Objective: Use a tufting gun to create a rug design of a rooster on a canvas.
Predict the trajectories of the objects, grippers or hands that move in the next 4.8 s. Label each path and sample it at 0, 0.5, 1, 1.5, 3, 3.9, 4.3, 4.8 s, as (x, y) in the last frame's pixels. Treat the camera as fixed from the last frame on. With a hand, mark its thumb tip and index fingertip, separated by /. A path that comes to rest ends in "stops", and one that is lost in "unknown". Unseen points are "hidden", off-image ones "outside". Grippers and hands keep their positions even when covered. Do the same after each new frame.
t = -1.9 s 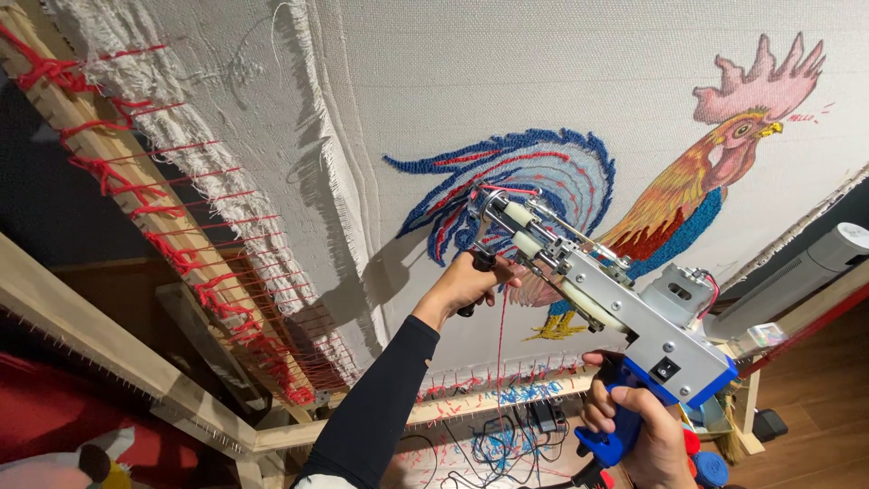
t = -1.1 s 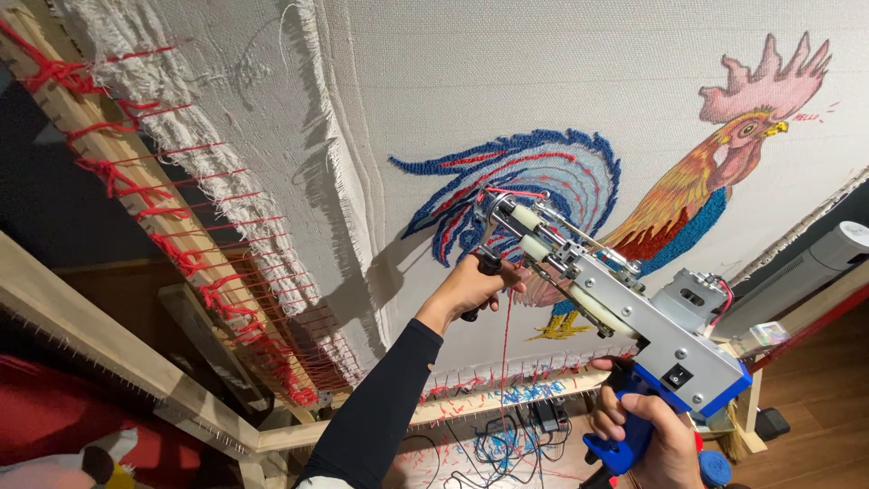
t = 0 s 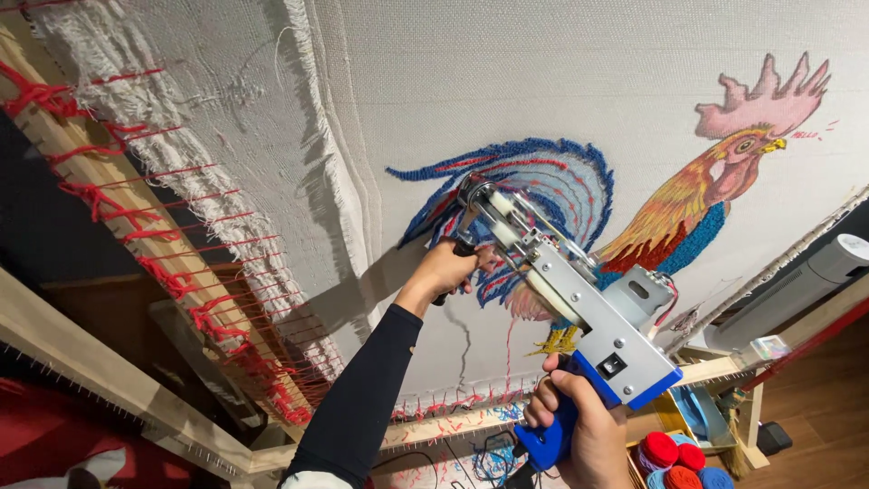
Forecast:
silver and blue tufting gun: (573, 297) (579, 294) (575, 297) (584, 303) (635, 324) (576, 292) (582, 291) (611, 307)
red yarn strand: (509, 342) (520, 338) (518, 338) (539, 338) (530, 352) (525, 342) (538, 331) (527, 347)
left hand: (493, 252)/(496, 260) (485, 250)/(482, 261) (491, 248)/(493, 261) (500, 249)/(500, 263) (531, 283)/(533, 290) (503, 251)/(504, 253) (505, 244)/(507, 248) (526, 262)/(528, 252)
right hand: (559, 376)/(548, 365) (560, 370)/(546, 360) (558, 375)/(546, 365) (569, 383)/(552, 364) (645, 423)/(608, 385) (565, 377)/(549, 359) (569, 373)/(555, 361) (607, 399)/(578, 361)

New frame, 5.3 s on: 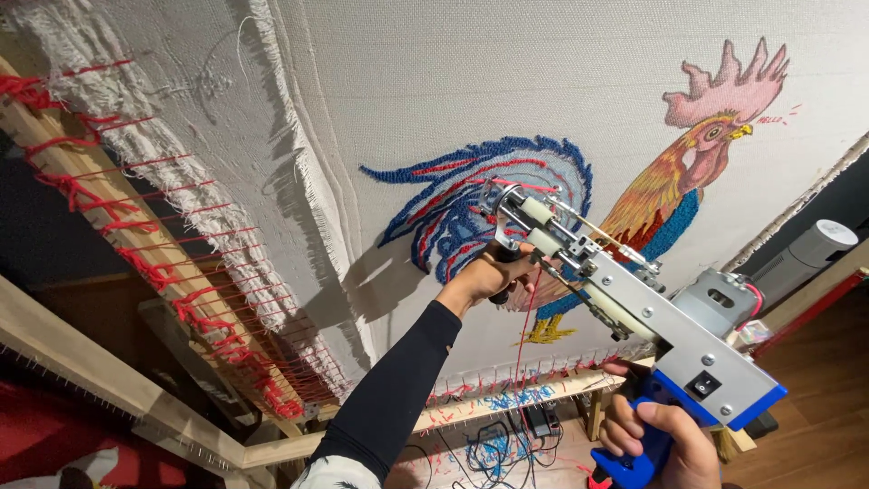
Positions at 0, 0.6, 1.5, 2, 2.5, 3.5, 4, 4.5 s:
silver and blue tufting gun: (645, 311) (622, 328) (414, 378) (411, 376) (426, 372) (423, 316) (204, 332) (336, 310)
red yarn strand: (524, 333) (524, 353) (428, 429) (428, 429) (428, 429) (446, 353) (553, 360) (830, 119)
left hand: (534, 262)/(539, 256) (505, 290)/(508, 284) (348, 359)/(350, 346) (348, 356)/(349, 350) (360, 356)/(363, 351) (335, 339)/(352, 347) (144, 390)/(146, 392) (256, 355)/(254, 356)
right hand: (651, 411)/(612, 369) (645, 410)/(629, 385) (442, 247)/(451, 194) (442, 231)/(455, 183) (446, 230)/(451, 186) (549, 403)/(561, 411) (746, 311)/(749, 313) outside

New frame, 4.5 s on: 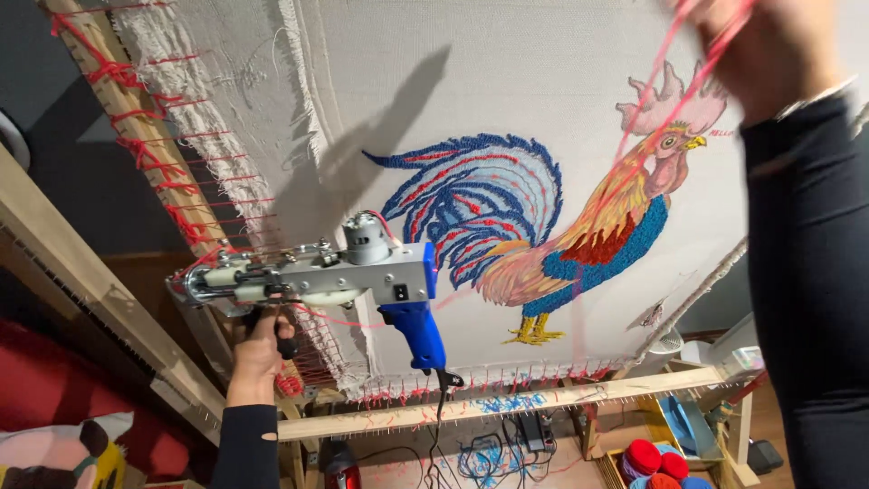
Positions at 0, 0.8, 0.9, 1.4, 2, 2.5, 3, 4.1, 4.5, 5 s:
silver and blue tufting gun: (342, 277) (498, 277) (513, 281) (572, 281) (554, 270) (551, 268) (506, 250) (506, 236) stops
red yarn strand: (652, 88) (434, 325) (434, 325) (451, 308) (441, 288) (434, 286) (419, 290) (427, 282) (447, 282) (412, 282)
left hand: (274, 304)/(272, 305) (409, 275)/(410, 282) (424, 269)/(425, 276) (469, 258)/(482, 248) (467, 240)/(472, 248) (468, 236)/(468, 246) (446, 219)/(449, 225) (436, 211)/(420, 220) (439, 214)/(423, 221) (444, 208)/(438, 217)
right hand: outside (542, 329)/(516, 318) (543, 331)/(531, 331) (571, 334)/(556, 325) (549, 326)/(539, 328) (546, 323)/(539, 326) (482, 296)/(476, 288) (476, 283)/(469, 283) (481, 287)/(469, 278) (480, 294)/(475, 290)

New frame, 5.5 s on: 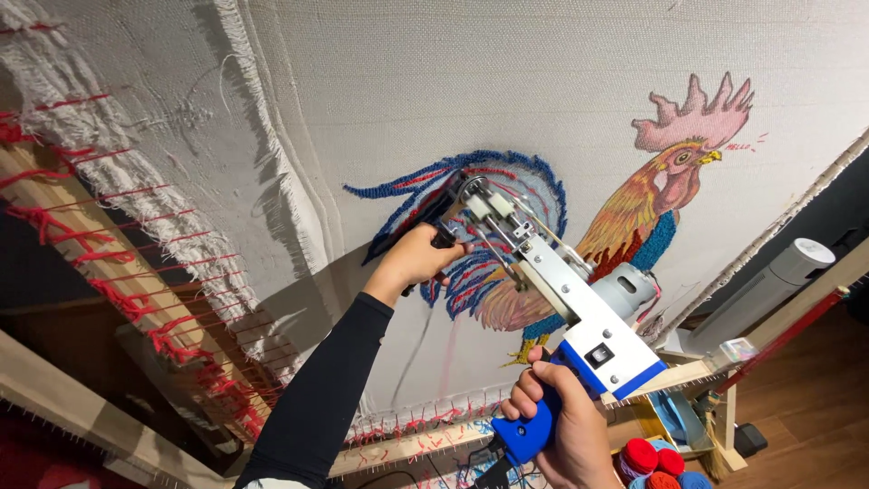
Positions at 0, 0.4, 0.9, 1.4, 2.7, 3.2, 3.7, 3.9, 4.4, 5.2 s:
silver and blue tufting gun: (562, 289) (573, 288) (606, 296) (653, 331) (642, 337) (622, 325) (618, 317) (605, 307) (563, 284) (582, 285)
red yarn strand: (449, 350) (487, 357) (489, 354) (512, 367) (502, 364) (493, 362) (484, 358) (482, 356) (474, 346) (482, 342)
left hand: (470, 244)/(463, 253) (475, 246)/(461, 253) (497, 264)/(503, 251) (543, 279)/(547, 283) (470, 250)/(477, 257) (512, 300)/(514, 271) (514, 295)/(514, 265) (509, 286)/(507, 261) (491, 252)/(480, 249) (498, 249)/(491, 243)
right hand: (540, 364)/(531, 357) (550, 362)/(535, 347) (598, 383)/(567, 355) (648, 427)/(611, 384) (642, 438)/(608, 399) (623, 423)/(587, 379) (618, 412)/(584, 373) (602, 402)/(571, 363) (543, 367)/(532, 354) (564, 368)/(539, 342)

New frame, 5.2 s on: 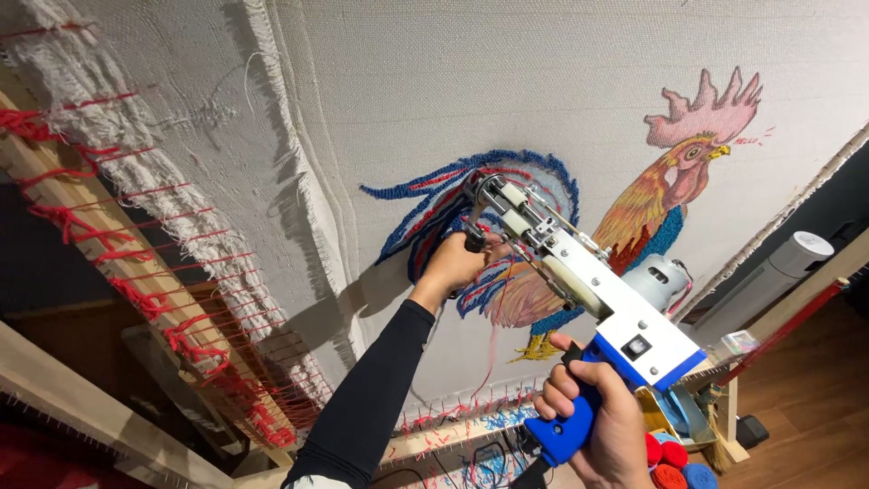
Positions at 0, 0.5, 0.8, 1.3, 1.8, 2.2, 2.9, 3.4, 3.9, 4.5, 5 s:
silver and blue tufting gun: (593, 281) (652, 307) (677, 311) (701, 332) (690, 341) (686, 343) (684, 347) (659, 329) (657, 323) (603, 289) (603, 284)
red yarn strand: (493, 340) (519, 348) (528, 357) (539, 374) (539, 374) (539, 374) (539, 374) (526, 360) (519, 363) (508, 352) (501, 350)
left hand: (507, 247)/(499, 241) (545, 265)/(550, 270) (562, 263)/(560, 272) (469, 197)/(488, 200) (472, 212)/(485, 213) (502, 225)/(490, 212) (520, 253)/(522, 239) (552, 279)/(551, 287) (550, 282)/(555, 290) (526, 254)/(523, 263) (517, 245)/(513, 249)
right hand: (579, 364)/(552, 339) (656, 407)/(614, 363) (677, 413)/(635, 365) (705, 435)/(666, 391) (698, 445)/(655, 396) (693, 449)/(653, 399) (690, 455)/(647, 401) (670, 429)/(627, 380) (666, 422)/(622, 377) (596, 375)/(571, 345) (588, 368)/(571, 354)

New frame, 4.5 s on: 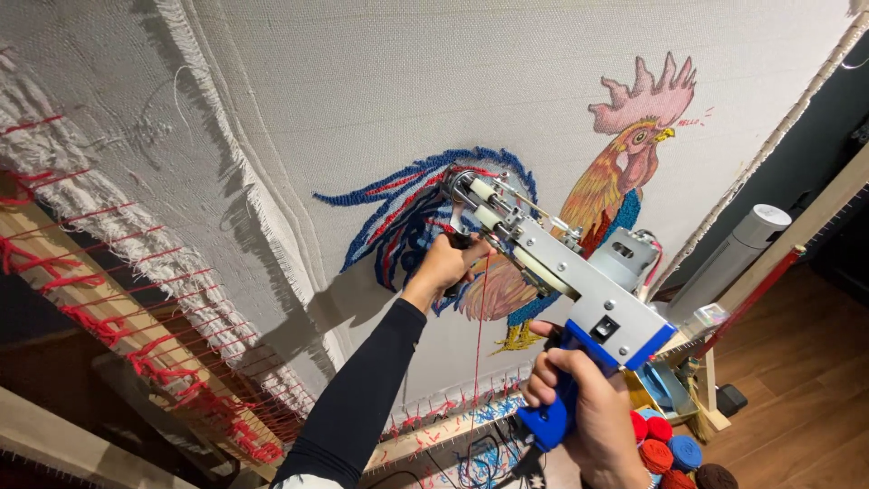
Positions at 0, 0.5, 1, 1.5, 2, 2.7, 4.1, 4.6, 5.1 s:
silver and blue tufting gun: (562, 269) (562, 265) (572, 268) (583, 255) (594, 259) (647, 301) (564, 271) (562, 287) (639, 322)
red yarn strand: (478, 340) (472, 338) (489, 329) (463, 332) (501, 328) (515, 346) (487, 330) (482, 340) (513, 346)
left hand: (491, 243)/(489, 252) (481, 235)/(480, 240) (494, 233)/(486, 239) (479, 229)/(468, 232) (492, 233)/(482, 234) (536, 256)/(539, 264) (477, 245)/(477, 240) (474, 250)/(473, 243) (471, 217)/(488, 208)
right hand: (556, 351)/(533, 326) (549, 345)/(534, 335) (566, 345)/(551, 333) (568, 335)/(546, 321) (581, 338)/(557, 323) (652, 395)/(606, 353) (547, 353)/(531, 341) (542, 367)/(522, 350) (636, 413)/(596, 365)

